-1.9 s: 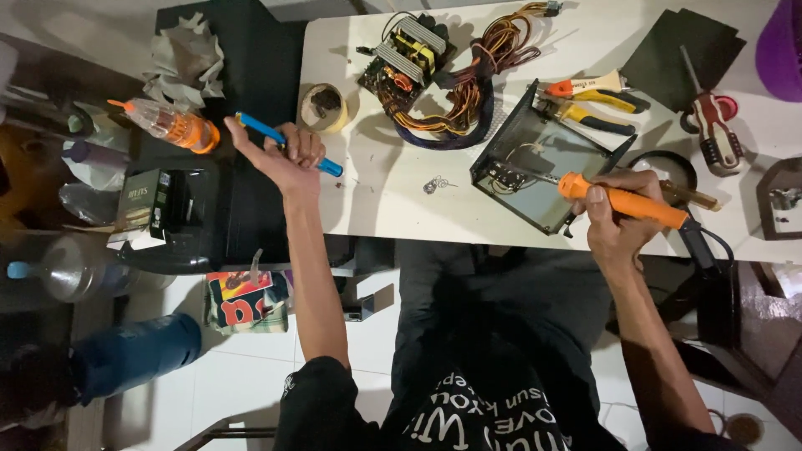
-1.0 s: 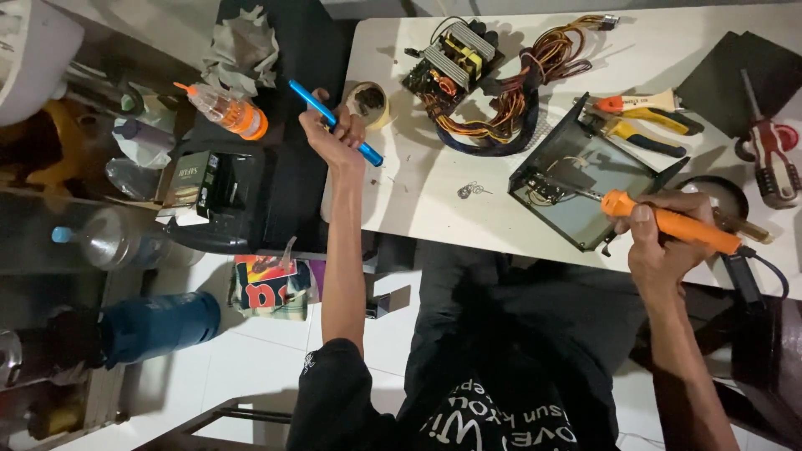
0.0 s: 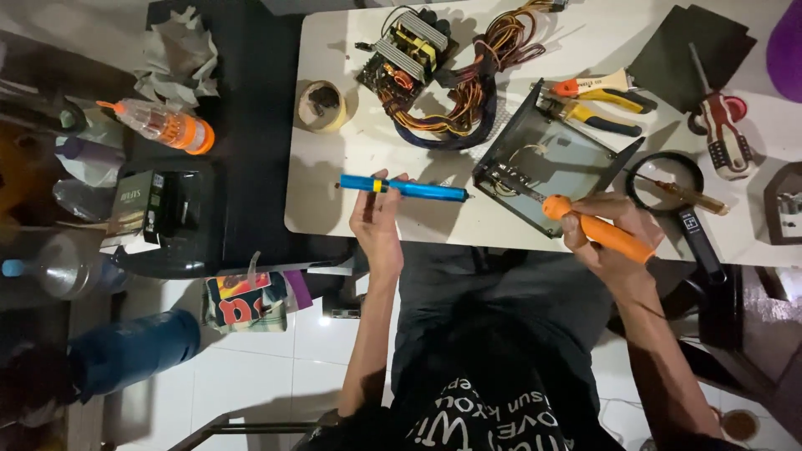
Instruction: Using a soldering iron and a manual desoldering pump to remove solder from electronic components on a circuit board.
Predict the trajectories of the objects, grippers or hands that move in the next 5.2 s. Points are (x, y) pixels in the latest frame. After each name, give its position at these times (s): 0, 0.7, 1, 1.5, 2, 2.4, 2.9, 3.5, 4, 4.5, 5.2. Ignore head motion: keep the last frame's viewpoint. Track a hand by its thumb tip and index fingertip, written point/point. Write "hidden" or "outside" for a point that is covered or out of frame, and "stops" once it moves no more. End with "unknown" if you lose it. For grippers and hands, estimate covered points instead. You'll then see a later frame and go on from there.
blue desoldering pump: (403, 188) (425, 215) (426, 216) (440, 220) (459, 232) (463, 234) (457, 229) (447, 233) (332, 182) (301, 154) (293, 142)
orange soldering iron: (586, 224) (573, 232) (573, 233) (573, 232) (572, 232) (572, 232) (572, 231) (579, 231) (595, 222) stops
left hand: (395, 187)/(384, 170) (427, 220)/(410, 211) (431, 223)/(413, 214) (453, 230)/(432, 223) (478, 246)/(456, 237) (487, 236)/(458, 239) (489, 226)/(461, 229) (468, 239)/(441, 227) (314, 190)/(290, 159) (243, 145)/(293, 147) (266, 120)/(285, 123)
right hand: (568, 214)/(578, 204) (553, 221)/(562, 211) (553, 223)/(562, 212) (553, 222)/(563, 215) (552, 222)/(562, 215) (552, 221)/(560, 215) (555, 220)/(561, 213) (559, 218)/(563, 219) (580, 216)/(591, 204) stops

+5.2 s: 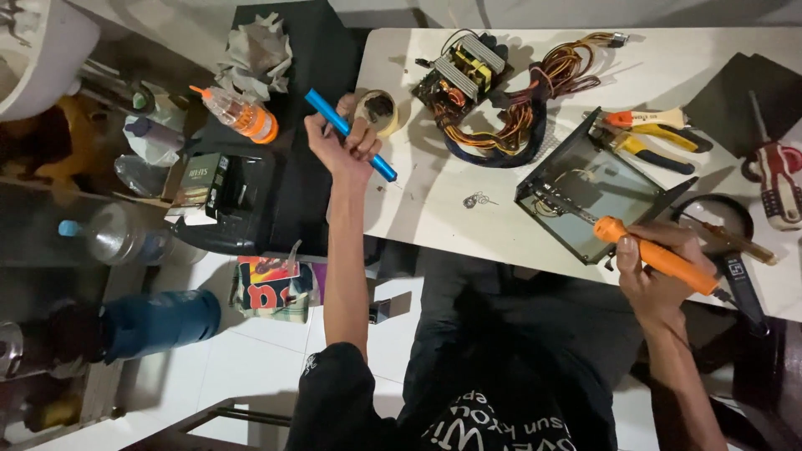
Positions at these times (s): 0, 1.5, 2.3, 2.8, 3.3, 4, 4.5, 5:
blue desoldering pump: (351, 135) (453, 210) (473, 221) (484, 228) (486, 228) (487, 230) (490, 231) (437, 221)
orange soldering iron: (642, 247) (625, 250) (617, 251) (618, 249) (614, 248) (611, 250) (610, 253) (641, 250)
left hand: (330, 112)/(347, 117) (449, 213)/(442, 205) (481, 225)/(462, 220) (499, 235)/(477, 232) (504, 235)/(482, 233) (499, 238)/(481, 238) (500, 241)/(485, 242) (432, 229)/(426, 224)
right hand: (628, 235)/(639, 230) (606, 238)/(618, 230) (594, 241)/(607, 233) (597, 238)/(607, 233) (594, 239)/(606, 233) (593, 237)/(604, 232) (588, 240)/(598, 229) (626, 240)/(642, 233)

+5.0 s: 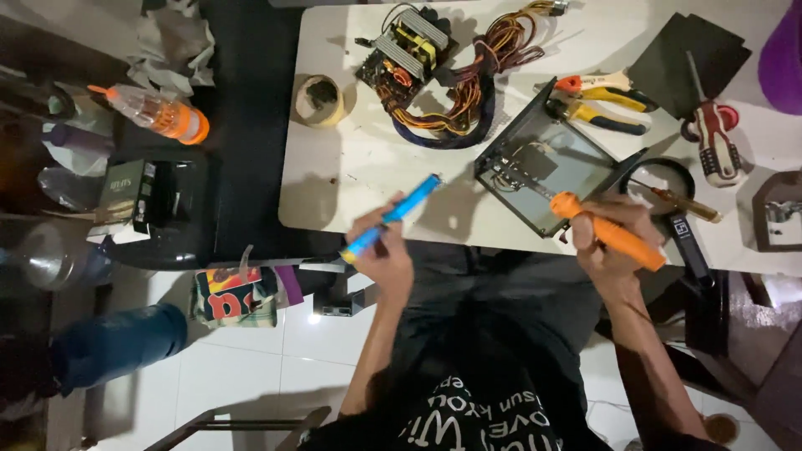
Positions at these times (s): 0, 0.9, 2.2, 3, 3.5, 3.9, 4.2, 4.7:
blue desoldering pump: (393, 215) (315, 152) (291, 112) (382, 158) (389, 182) (387, 190) (369, 193) (347, 193)
orange soldering iron: (595, 224) (660, 137) (663, 165) (588, 140) (581, 145) (590, 162) (469, 177) (427, 182)
open metal power supply case: (555, 160) (553, 165) (526, 180) (524, 187) stops
left hand: (390, 225)/(382, 220) (247, 145)/(313, 168) (254, 95)/(285, 104) (368, 155)/(364, 139) (375, 187)/(366, 172) (364, 193)/(361, 178) (339, 196)/(340, 181) (318, 198)/(320, 182)
right hand: (581, 215)/(596, 207) (656, 128)/(662, 131) (667, 157)/(654, 171) (570, 128)/(567, 150) (564, 139)/(565, 149) (570, 158)/(571, 142) (442, 183)/(439, 166) (396, 180)/(402, 174)

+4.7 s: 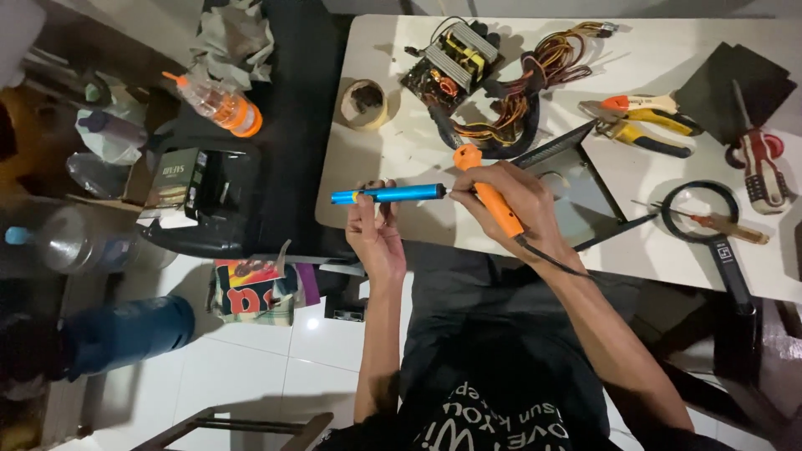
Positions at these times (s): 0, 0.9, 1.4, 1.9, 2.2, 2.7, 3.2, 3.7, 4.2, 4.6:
blue desoldering pump: (388, 194) (327, 196) (381, 190) (418, 195) (427, 201) (443, 216) (446, 220) stops
orange soldering iron: (484, 185) (437, 168) (512, 168) (682, 190) (689, 153) (634, 148) (633, 150) (628, 150) stops
left hand: (362, 197)/(362, 181) (305, 203)/(296, 189) (364, 189)/(353, 176) (400, 196)/(391, 180) (411, 203)/(400, 186) (442, 217)/(425, 201) (445, 223)/(427, 208) (443, 224)/(426, 211) (442, 227)/(428, 216) (444, 228)/(429, 217)
right hand: (453, 181)/(459, 176) (414, 178)/(418, 164) (484, 169)/(479, 138) (672, 191)/(678, 168) (699, 145)/(651, 174) (630, 140)/(609, 153) (622, 138)/(604, 155) (615, 139)/(601, 154) stops

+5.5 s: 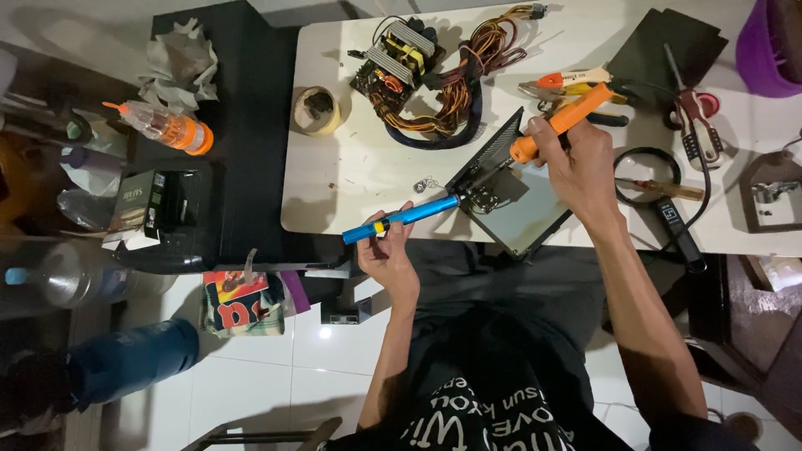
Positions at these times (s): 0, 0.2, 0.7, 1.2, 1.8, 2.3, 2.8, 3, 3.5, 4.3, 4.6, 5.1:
orange soldering iron: (553, 128) (552, 129) (552, 129) (548, 128) (550, 129) (549, 131) (547, 135) (545, 136) (548, 136) (545, 138) (545, 138) (545, 148)
right hand: (539, 124)/(534, 138) (537, 122)/(532, 136) (539, 127)/(532, 140) (537, 127)/(534, 139) (537, 125)/(533, 138) (537, 127)/(533, 138) (531, 131)/(530, 146) (536, 131)/(535, 146) (538, 131)/(537, 147) (536, 132)/(535, 150) (533, 130)/(530, 146) (530, 139)/(530, 147)

